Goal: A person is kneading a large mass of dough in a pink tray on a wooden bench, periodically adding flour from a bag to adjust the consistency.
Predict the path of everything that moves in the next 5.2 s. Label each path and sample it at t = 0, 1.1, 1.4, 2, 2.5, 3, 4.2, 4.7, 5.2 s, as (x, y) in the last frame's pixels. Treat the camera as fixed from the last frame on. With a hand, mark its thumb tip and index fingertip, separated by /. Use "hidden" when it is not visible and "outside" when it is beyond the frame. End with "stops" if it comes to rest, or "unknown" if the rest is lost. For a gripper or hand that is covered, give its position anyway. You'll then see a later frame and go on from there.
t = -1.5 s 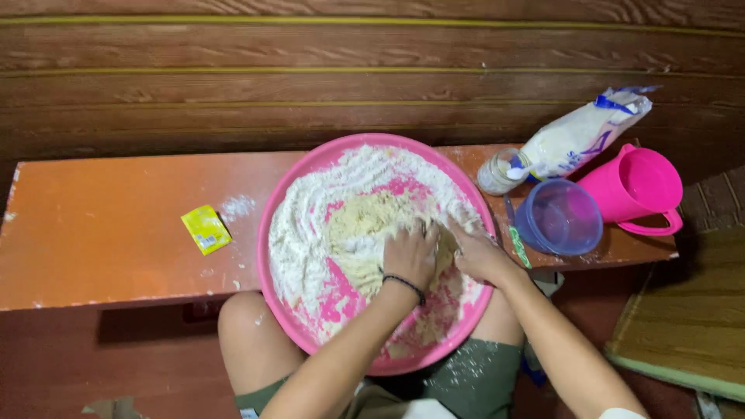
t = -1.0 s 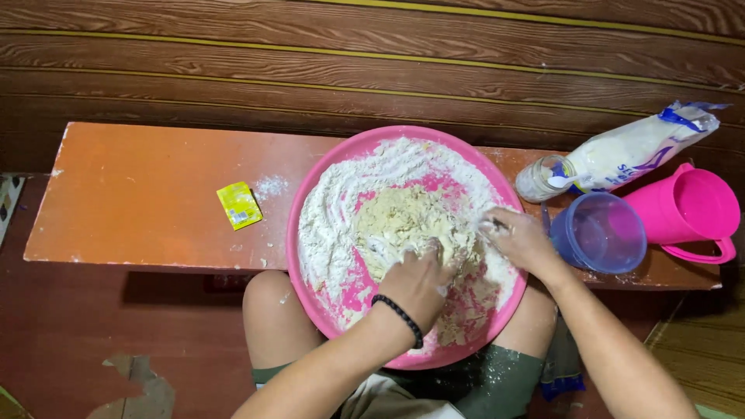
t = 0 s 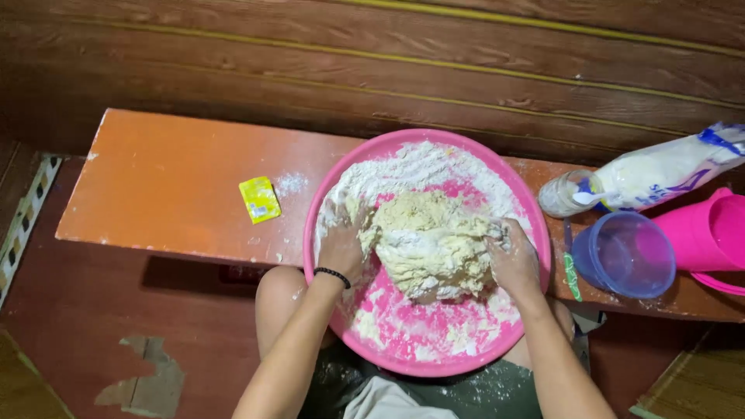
pale yellow dough: (428, 244) (454, 238) (451, 252) (451, 255) (460, 244) (452, 234) (447, 250) (452, 268) (443, 253)
left hand: (364, 240)/(362, 209) (468, 299)/(485, 284) (485, 334)/(482, 317) (440, 360)/(452, 337) (432, 261)/(426, 226) (411, 228)/(401, 196) (430, 276)/(448, 253) (402, 321)/(415, 319) (428, 312)/(441, 296)
right hand: (487, 241)/(494, 221) (479, 222)/(464, 196) (414, 252)/(436, 193) (445, 197)/(439, 172) (478, 244)/(495, 202) (472, 214)/(487, 191) (485, 287)/(469, 260) (521, 238)/(522, 222) (494, 212)/(502, 205)

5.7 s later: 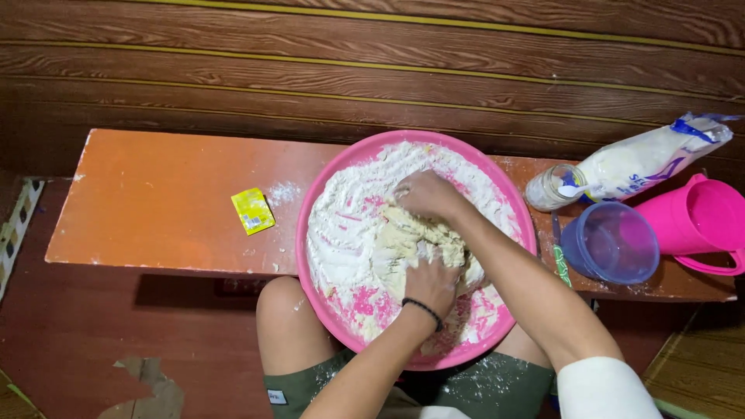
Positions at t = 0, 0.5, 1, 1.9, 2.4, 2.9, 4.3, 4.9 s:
pale yellow dough: (421, 250) (433, 234) (430, 237) (429, 235) (420, 243) (424, 248) (446, 251) (433, 248)
left hand: (450, 276)/(456, 278) (441, 281)/(444, 268) (402, 307)/(408, 313) (424, 279)/(418, 267) (409, 300)/(409, 297) (401, 304)/(405, 302) (404, 212)/(416, 184) (428, 201)/(408, 213)
right hand: (398, 205)/(393, 198) (458, 213)/(458, 182) (428, 176)/(443, 172) (414, 278)/(434, 225) (404, 214)/(411, 178) (422, 284)/(406, 234) (423, 315)/(426, 274) (444, 251)/(492, 224)

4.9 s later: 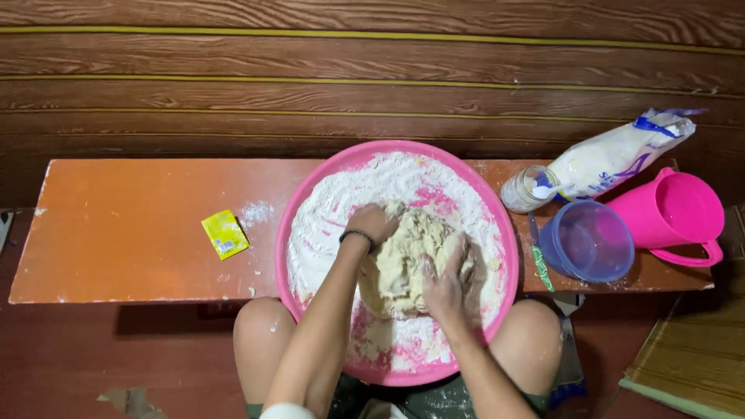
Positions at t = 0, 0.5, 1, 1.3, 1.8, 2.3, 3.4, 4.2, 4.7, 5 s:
pale yellow dough: (413, 258) (415, 280) (430, 249) (431, 249) (427, 259) (411, 252) (403, 251) (404, 258) (416, 261) (406, 263)
left hand: (404, 212)/(385, 224) (437, 328)/(448, 300) (491, 291)/(486, 292) (459, 274)/(454, 275) (400, 238)/(391, 222) (431, 292)/(419, 241) (354, 324)/(335, 297) (385, 215)/(380, 203) (430, 250)/(426, 251) (402, 327)/(432, 296)
right hand: (422, 262)/(468, 231) (363, 225)/(361, 227) (490, 228)/(483, 192) (461, 277)/(477, 241) (466, 243)/(477, 221) (453, 215)/(443, 214) (317, 217)/(320, 220) (405, 248)/(436, 218) (441, 258)/(429, 238) (444, 215)/(434, 220)

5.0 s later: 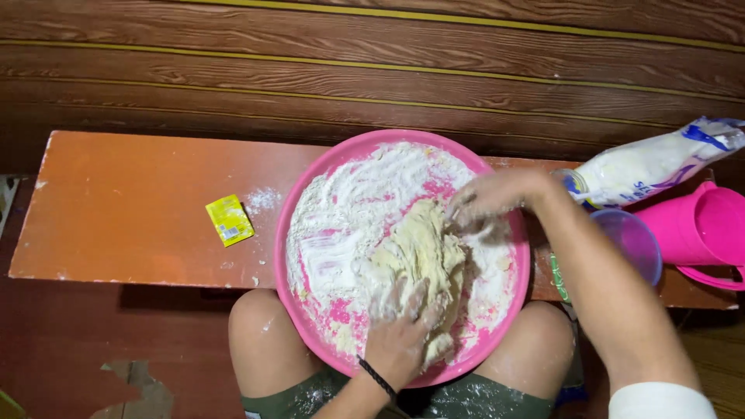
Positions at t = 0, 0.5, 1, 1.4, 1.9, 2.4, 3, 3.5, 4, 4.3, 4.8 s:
pale yellow dough: (417, 268) (415, 284) (425, 278) (427, 275) (423, 263) (420, 259) (410, 273) (420, 245) (410, 261) (418, 256) (415, 273)
left hand: (409, 334)/(442, 304) (410, 358)/(448, 324) (407, 353)/(437, 323) (404, 296)/(413, 252) (386, 331)/(417, 286) (387, 331)/(403, 292) (387, 346)/(408, 307) (390, 349)/(399, 349) (368, 359)/(406, 314) (363, 359)/(410, 299) (428, 322)/(427, 285)
right hand: (461, 219)/(450, 223) (346, 251)/(351, 241) (425, 222)/(426, 211) (415, 247)/(432, 208) (393, 190)/(404, 165) (410, 284)/(434, 238) (405, 209)/(423, 167) (296, 245)/(299, 214) (411, 274)/(395, 263) (464, 240)/(460, 212) (405, 249)/(400, 213)

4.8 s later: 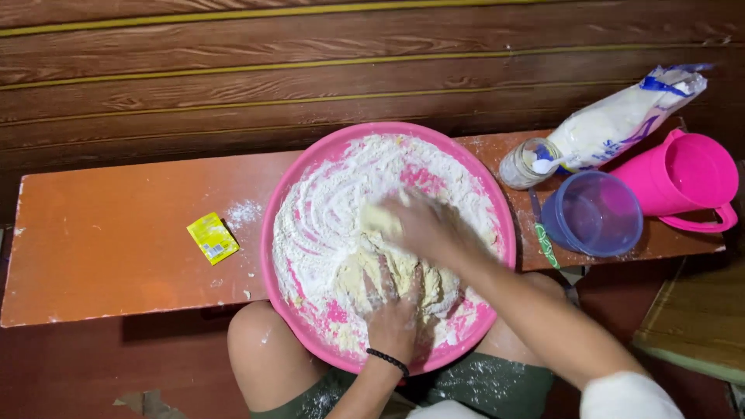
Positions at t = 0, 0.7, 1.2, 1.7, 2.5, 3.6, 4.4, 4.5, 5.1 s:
pale yellow dough: (402, 265) (405, 269) (397, 252) (394, 267) (414, 290) (398, 265) (393, 245) (393, 256) (381, 241)
left hand: (423, 312)/(417, 276) (398, 318)/(399, 322) (382, 327)/(403, 278) (376, 334)/(406, 279) (395, 295)/(408, 257) (399, 310)/(396, 263) (377, 325)/(390, 276) (392, 330)/(390, 270) (354, 314)/(367, 272)
right hand: (387, 244)/(378, 209) (393, 308)/(394, 264) (364, 197)/(378, 173) (358, 212)/(358, 193) (419, 277)/(450, 238) (385, 221)/(400, 185) (361, 166)/(376, 152) (369, 181)/(376, 157) (381, 215)/(392, 183)

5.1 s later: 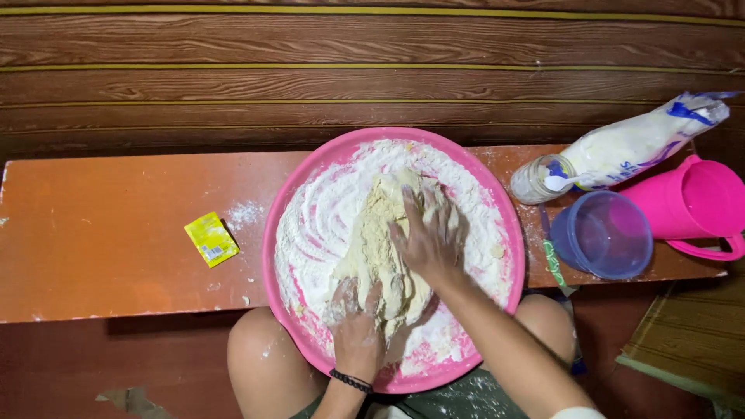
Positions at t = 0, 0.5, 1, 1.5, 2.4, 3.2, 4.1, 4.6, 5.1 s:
pale yellow dough: (390, 247) (389, 244) (389, 230) (387, 232) (387, 241) (407, 253) (391, 236) (393, 239) (404, 231)
left hand: (358, 321)/(373, 278) (371, 328)/(380, 274) (341, 304)/(361, 254) (374, 308)/(364, 260) (358, 338)/(375, 281) (386, 236)/(384, 228) (387, 296)/(398, 264) (379, 316)/(400, 279) (401, 220)/(419, 169)
right hand: (392, 221)/(404, 188) (386, 185)/(391, 156) (377, 209)/(385, 175) (361, 202)/(370, 180) (363, 192)/(367, 160) (419, 267)/(414, 232) (373, 201)/(370, 169) (365, 207)/(369, 167) (409, 287)/(409, 255)

